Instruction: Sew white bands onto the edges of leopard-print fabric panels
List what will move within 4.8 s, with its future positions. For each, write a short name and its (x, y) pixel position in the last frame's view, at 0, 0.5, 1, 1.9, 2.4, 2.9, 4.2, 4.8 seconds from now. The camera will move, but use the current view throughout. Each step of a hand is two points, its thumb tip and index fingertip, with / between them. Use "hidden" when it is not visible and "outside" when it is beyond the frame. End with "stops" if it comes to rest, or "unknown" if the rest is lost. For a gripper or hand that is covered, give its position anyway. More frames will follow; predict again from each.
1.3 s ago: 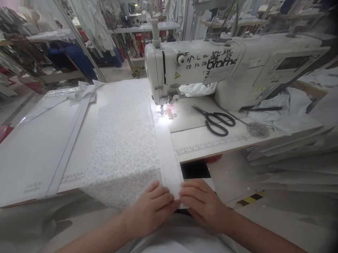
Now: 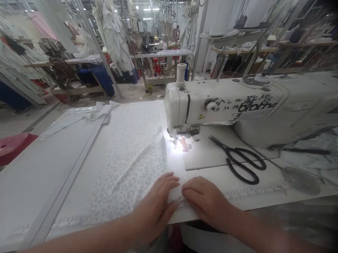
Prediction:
black scissors: (238, 158) (238, 158) (238, 158) (238, 158) (238, 158) (238, 158) (235, 158) (244, 244)
leopard-print fabric panel: (133, 162) (134, 144) (134, 131) (138, 131) (130, 193) (126, 193) (131, 193) (106, 214)
white fabric band: (174, 158) (168, 140) (164, 127) (164, 127) (127, 158) (119, 160) (106, 158) (108, 173)
left hand: (174, 207)/(183, 188) (171, 175)/(178, 166) (169, 157)/(176, 150) (147, 126)/(145, 121) (146, 184)/(136, 190) (174, 165)/(179, 153) (168, 139)/(171, 140) (173, 165)/(169, 167)
right hand: (189, 197)/(183, 203) (183, 164)/(179, 168) (181, 156)/(176, 151) (187, 152)/(183, 148) (181, 170)/(176, 154) (183, 161)/(178, 155) (245, 166)/(241, 156) (239, 252)/(239, 244)

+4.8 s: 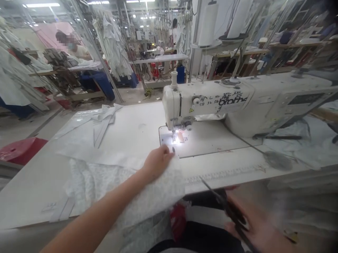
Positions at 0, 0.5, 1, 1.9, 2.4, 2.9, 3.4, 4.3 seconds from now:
black scissors: (228, 207) (207, 232) (201, 238) (198, 236) (197, 239) (222, 211) (219, 142) (219, 142)
leopard-print fabric panel: (119, 190) (98, 211) (100, 210) (98, 209) (100, 214) (104, 211) (108, 204) (98, 205)
white fabric band: (119, 159) (117, 188) (118, 188) (119, 193) (121, 195) (123, 186) (111, 175) (119, 182)
left hand: (172, 152)/(168, 155) (176, 202)/(178, 204) (179, 212)/(178, 212) (164, 202)/(161, 205) (167, 210)/(165, 214) (189, 189)/(190, 190) (172, 161)/(170, 161) (178, 190)/(180, 187)
right hand: (225, 214)/(225, 209) (202, 242)/(207, 230) (195, 247)/(207, 246) (197, 252)/(208, 250) (193, 248)/outside (215, 222)/(227, 227) (201, 173)/(196, 161) (185, 184)/(187, 188)

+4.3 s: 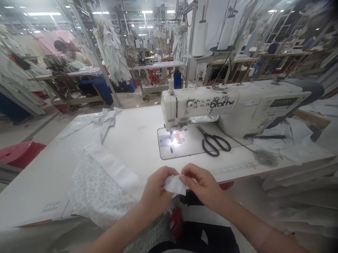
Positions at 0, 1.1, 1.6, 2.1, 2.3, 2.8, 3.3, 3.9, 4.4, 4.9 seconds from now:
leopard-print fabric panel: (106, 193) (100, 210) (83, 234) outside outside hidden hidden hidden hidden hidden
white fabric band: (123, 176) (122, 181) (119, 206) (177, 233) hidden hidden hidden hidden hidden hidden
leopard-print fabric panel with patch: hidden hidden hidden (138, 220) (137, 225) (84, 234) (143, 195) (143, 178) (145, 178) (137, 183)
white fabric band: (216, 234) (216, 234) (216, 234) (216, 234) (216, 234) (216, 234) (216, 234) (209, 198) (200, 205) (198, 215)
left hand: (175, 183)/(177, 180) (173, 211)/(178, 219) (162, 248)/(163, 242) unknown
right hand: (181, 176)/(183, 180) (182, 199)/(186, 210) (191, 203)/(185, 203) (184, 235)/(180, 239) (148, 208)/(146, 209) (158, 228)/(162, 223) (180, 229)/(174, 225) (174, 204)/(168, 201) (205, 206)/(202, 197) (194, 232)/(197, 236)

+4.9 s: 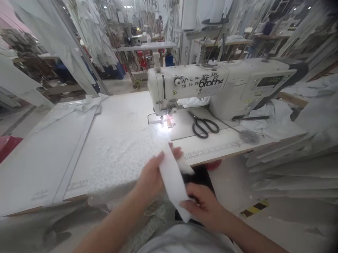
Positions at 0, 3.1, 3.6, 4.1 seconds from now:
leopard-print fabric panel with patch: (124, 165) (133, 151) (131, 155) (129, 155)
white fabric band: (173, 179) (164, 154) stops
left hand: (166, 154)/(175, 150) (161, 134)/(164, 126) (161, 135)/(165, 129) (160, 133)/(162, 127)

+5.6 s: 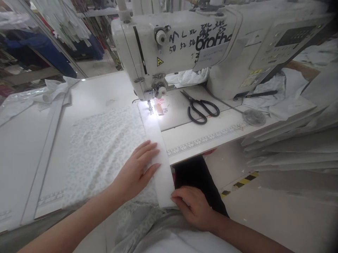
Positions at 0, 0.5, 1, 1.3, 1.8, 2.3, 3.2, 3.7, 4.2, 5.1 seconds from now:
leopard-print fabric panel with patch: (111, 158) (102, 167) (103, 152) (106, 146) (106, 141) (107, 140) (104, 140) (111, 135) (109, 135) (107, 138)
white fabric band: (160, 155) (157, 164) (152, 149) (149, 139) (152, 138) (152, 138) (154, 143) (157, 141) stops
left hand: (157, 166)/(160, 153) (153, 170)/(159, 156) (151, 154)/(156, 143) (148, 142)/(153, 132) (147, 134)/(150, 122) (142, 128)/(144, 116) (154, 186)/(163, 182) (165, 190)/(174, 188) (166, 191)/(175, 187) (170, 190)/(175, 191)
right hand: (176, 198)/(172, 200) (172, 206)/(166, 207) (166, 175)/(160, 182) (160, 153)/(156, 162) (156, 129)/(153, 135) (162, 142)/(150, 139) (168, 184)/(168, 185) (174, 190)/(172, 195) (174, 189)/(173, 194) (180, 186)/(173, 182)

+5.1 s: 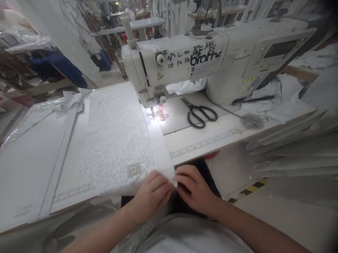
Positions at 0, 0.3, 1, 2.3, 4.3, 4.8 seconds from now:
leopard-print fabric panel with patch: (116, 141) (115, 141) (113, 138) (116, 120) (117, 120) (81, 118)
white fabric band: (160, 144) (159, 149) (152, 140) (140, 107) (137, 103) (100, 121)
left hand: (171, 190)/(176, 191) (161, 165)/(162, 159) (153, 146)/(156, 137) (147, 127)/(153, 124) (144, 126)/(148, 123) (76, 146)/(75, 154)
right hand: (181, 186)/(174, 182) (175, 185)/(170, 189) (164, 160)/(160, 168) (155, 124)/(150, 128) (166, 117)/(164, 114) (134, 142)/(123, 132)

